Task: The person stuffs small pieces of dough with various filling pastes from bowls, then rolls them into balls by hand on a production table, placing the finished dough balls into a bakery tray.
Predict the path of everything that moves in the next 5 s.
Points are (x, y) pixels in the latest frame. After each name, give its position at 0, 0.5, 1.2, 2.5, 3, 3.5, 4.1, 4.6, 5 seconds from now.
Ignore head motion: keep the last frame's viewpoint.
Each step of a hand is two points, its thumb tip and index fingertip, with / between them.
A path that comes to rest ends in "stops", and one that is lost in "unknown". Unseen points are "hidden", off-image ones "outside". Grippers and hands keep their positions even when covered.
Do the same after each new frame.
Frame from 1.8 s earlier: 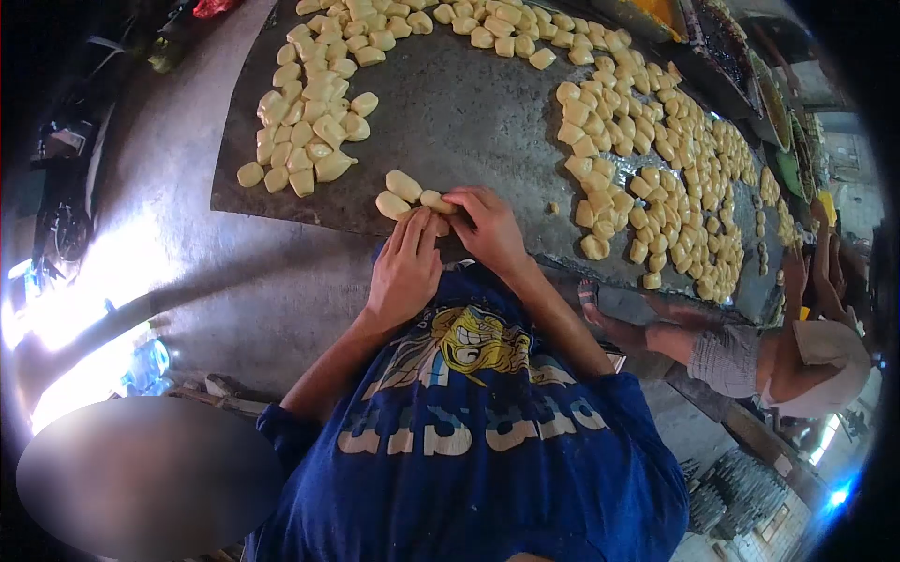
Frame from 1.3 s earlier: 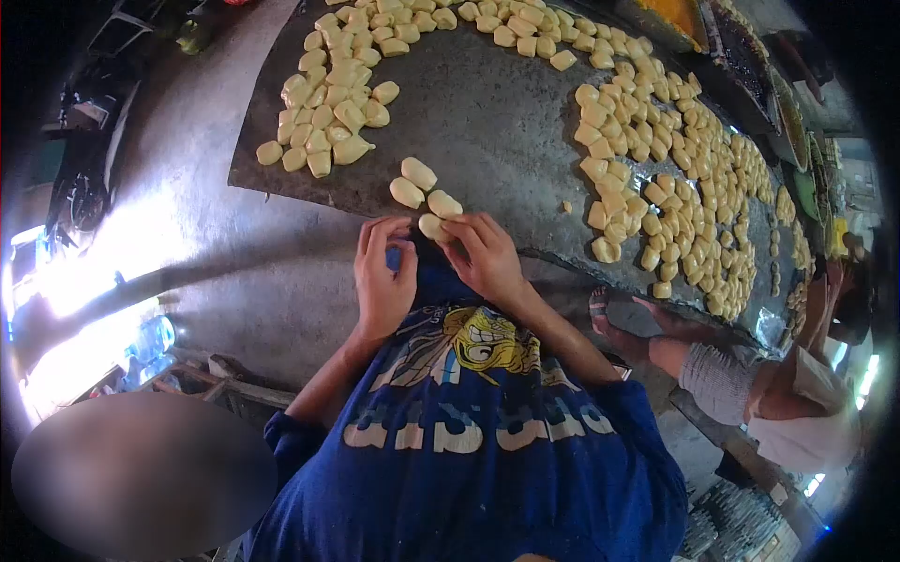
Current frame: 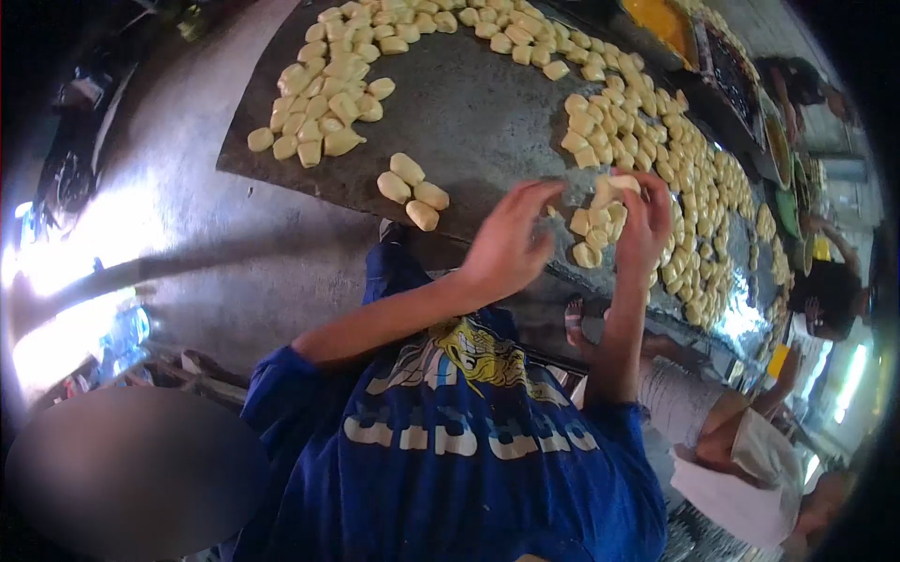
dough piece with pale filling: (616, 188) (688, 254) (566, 271) outside outside (450, 208) (555, 300) (423, 148) (399, 117)
left hand: (546, 232)/(560, 195) (604, 226)/(612, 208) (586, 270)/(594, 250) (325, 111)/(334, 95) (299, 63)/(323, 54) (425, 220)/(437, 216) (499, 279)/(509, 268) (435, 196)/(447, 170) (416, 164)/(449, 155)
right hand: (625, 187)/(631, 175) (684, 255)/(696, 234) (569, 265)/(558, 251) outside outside (479, 215)/(460, 207) (495, 320)/(510, 310) (460, 184)/(462, 165) (423, 223)/(397, 198)

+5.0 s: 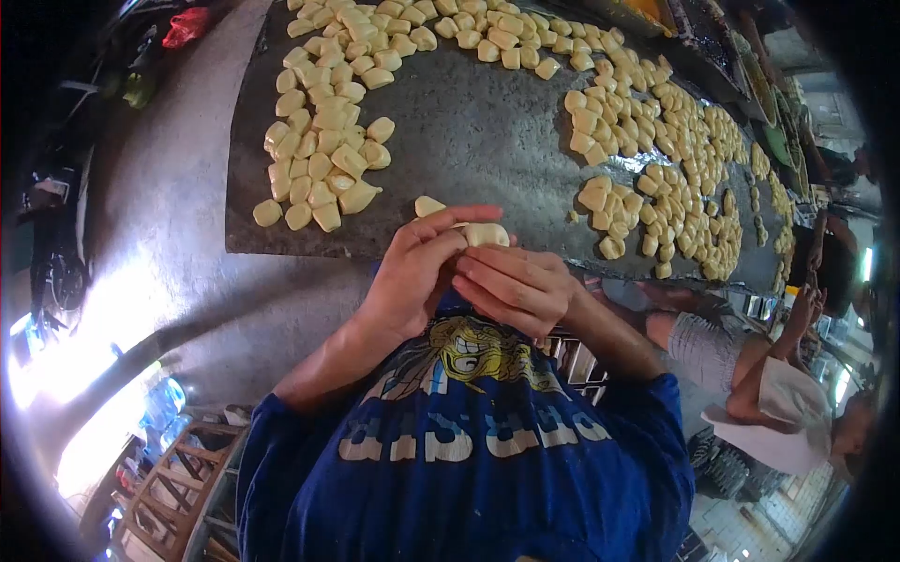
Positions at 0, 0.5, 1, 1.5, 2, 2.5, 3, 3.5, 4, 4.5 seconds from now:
dough piece with pale filling: (482, 236) (545, 274) (596, 321) (533, 305) (424, 253) (388, 211) stops
dough piece with pale filling: hidden hidden hidden hidden hidden hidden (595, 193) (646, 249) (603, 245) (492, 60)
left hand: (473, 239)/(496, 217) (546, 281)/(551, 264) (603, 323)/(610, 309) (535, 296)/(540, 284) (429, 265)/(430, 237) (381, 232)/(372, 181) (416, 247)/(413, 198) (617, 266)/(634, 237) (599, 252)/(599, 233) (532, 248)/(539, 203)
right hand: (489, 290)/(465, 279) (564, 323)/(553, 319) (625, 328)/(627, 317) (551, 290)/(546, 292) (443, 265)/(445, 250) (406, 227)/(397, 202) (592, 205)/(596, 191) (665, 252)/(662, 236) (633, 246)/(643, 226) (483, 242)/(480, 221)

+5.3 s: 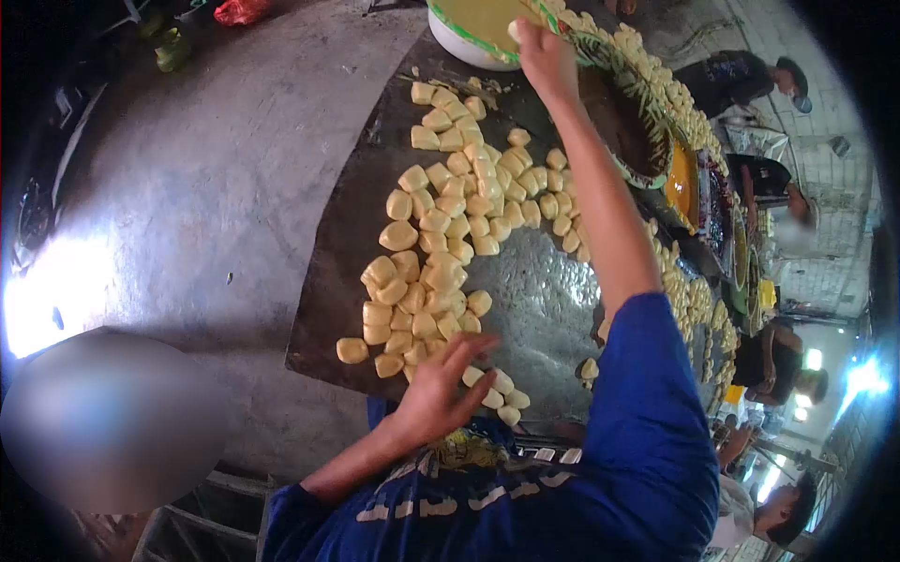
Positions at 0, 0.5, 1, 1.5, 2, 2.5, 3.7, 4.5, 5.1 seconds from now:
dough piece with pale filling: (517, 30) (526, 46) (481, 396) (549, 454) (548, 462) (546, 456) (499, 436) (463, 383) (482, 368)
left hand: (489, 379)/(493, 339) (447, 365)/(453, 341) (474, 399)/(481, 391) (558, 470)/(563, 460) (572, 476)/(573, 456) (553, 474)/(564, 457) (512, 457)/(514, 440) (477, 415)/(457, 384) (481, 408)/(459, 380)
right hand: (524, 29)/(523, 36) (526, 17)/(518, 30) (503, 395)/(488, 390) (559, 484)/(568, 484) (581, 473)/(584, 464) (548, 491)/(547, 493) (521, 457)/(524, 448) (484, 388)/(483, 378) (508, 383)/(505, 371)

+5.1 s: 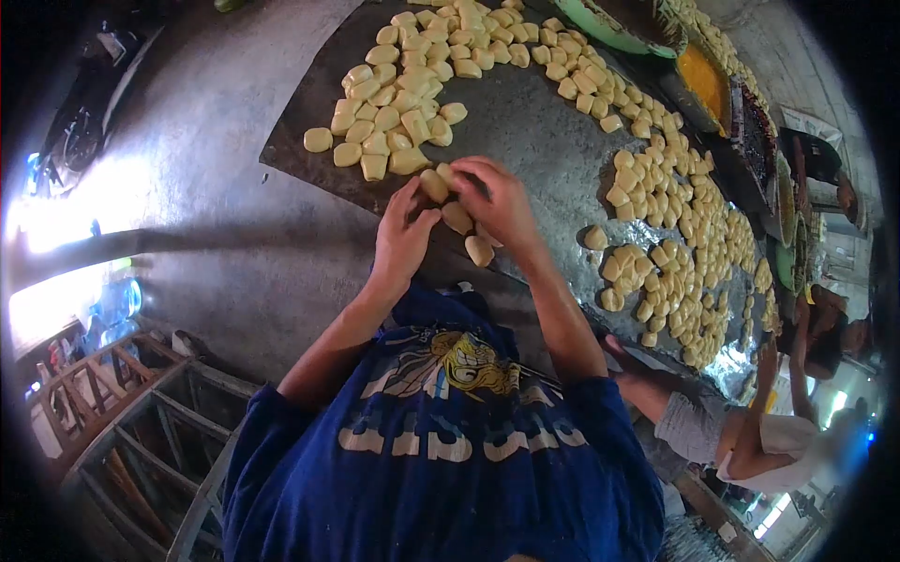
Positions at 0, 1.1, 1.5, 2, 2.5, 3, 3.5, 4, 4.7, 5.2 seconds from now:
dough piece with chocolate filling: (595, 237) (575, 247) (566, 251) (587, 129) (592, 43) outside (601, 52) (527, 312) (540, 263) (521, 230)
left hand: (435, 212)/(418, 183) (631, 332)/(647, 315) (629, 286)/(634, 256) (456, 138)/(467, 114) (427, 112)/(441, 100) (425, 118)/(436, 106) (500, 165)/(517, 159) (536, 313)/(536, 304) (548, 272)/(561, 251) (527, 234)/(543, 220)
right hand: (467, 178)/(464, 163) (606, 323)/(607, 307) (657, 276)/(629, 254) outside outside outside (648, 13)/(613, 23) (573, 306)/(557, 303) (557, 277)/(576, 267) (559, 234)/(564, 214)

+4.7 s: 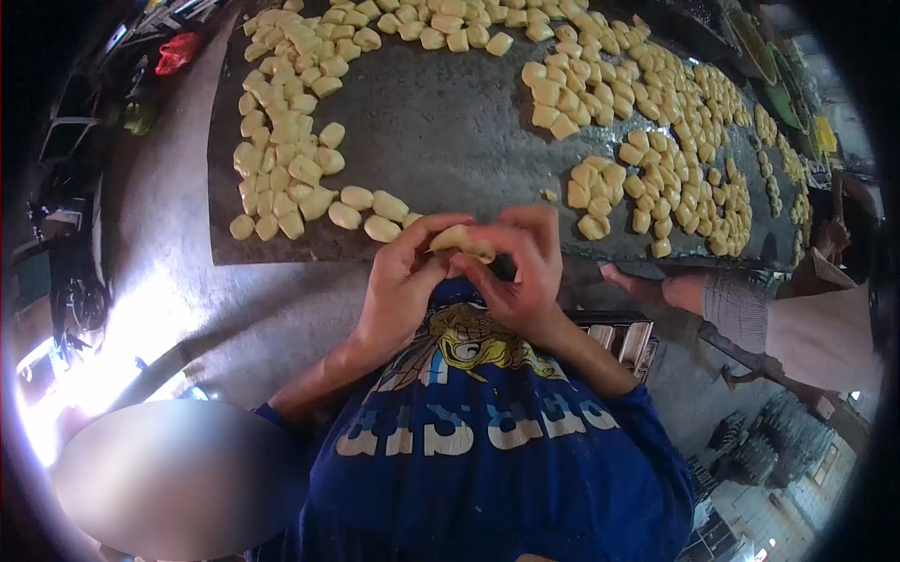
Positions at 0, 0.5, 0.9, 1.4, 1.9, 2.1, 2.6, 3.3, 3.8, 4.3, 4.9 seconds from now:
dough piece with chocolate filling: (463, 242) (413, 218) (491, 243) (517, 268) (441, 192) (426, 156) (423, 142) (428, 131) stops
dough piece with chocolate filling: hidden hidden hidden hidden hidden hidden hidden (612, 252) (528, 177) (445, 21) outside
left hand: (455, 258)/(465, 224) (419, 228)/(433, 202) (476, 247)/(495, 225) (507, 255)/(516, 243) (442, 204)/(447, 172) (422, 165)/(432, 133) (429, 179)/(444, 133) (631, 270)/(638, 241) (572, 210)/(546, 135) (326, 170)/(324, 138) (315, 128)/(331, 108)
right hand: (462, 260)/(471, 243) (424, 223)/(413, 203) (496, 292)/(476, 288) (529, 246)/(524, 247) (453, 208)/(456, 185) (440, 165)/(446, 141) (547, 164)/(552, 147) (606, 263)/(611, 247) (638, 171)/(563, 148) outside outside

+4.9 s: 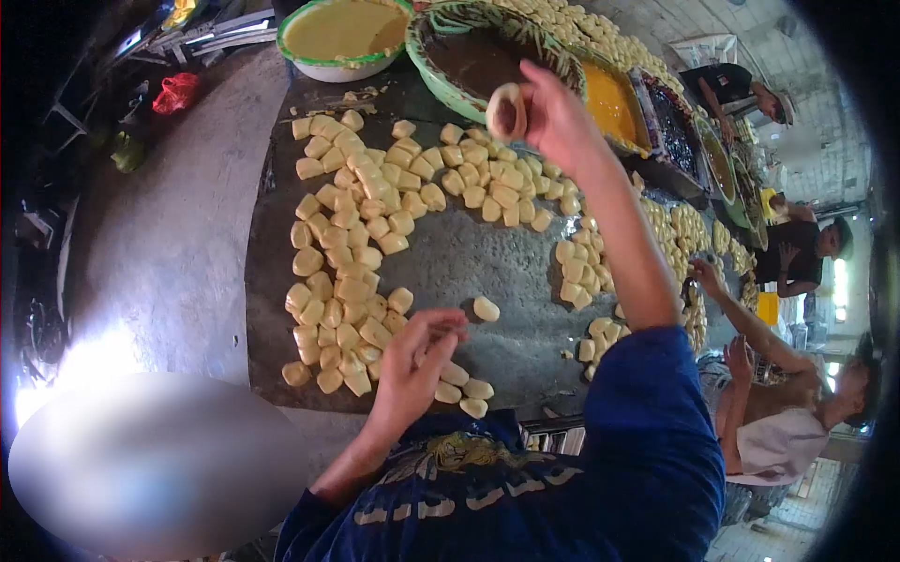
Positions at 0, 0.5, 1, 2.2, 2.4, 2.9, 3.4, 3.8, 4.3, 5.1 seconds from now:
dough piece with chocolate filling: (506, 112) (536, 411) (563, 429) (571, 424) (582, 437) (562, 419) (500, 358) (493, 343) (485, 326) (476, 320)
plain pale dough piece: hidden hidden hidden (586, 349) (586, 349) (586, 349) (586, 349) (586, 349) (588, 348) (559, 348)
left hand: (449, 337)/(457, 315) (524, 420)/(525, 406) (564, 440)/(568, 424) (567, 430)/(575, 415) (587, 442)/(587, 430) (572, 422)/(569, 402) (502, 372)/(499, 339) (470, 345)/(494, 305) (471, 343)/(498, 309) (635, 449)/(643, 438)
right hand: (525, 71)/(495, 100) (557, 401)/(541, 396) (569, 458)/(579, 456) (572, 451)/(571, 456) (598, 440)/(596, 435) (578, 423)/(574, 412) (518, 371)/(528, 351) (482, 331)/(493, 320) (594, 361)/(595, 341) (618, 447)/(610, 442)

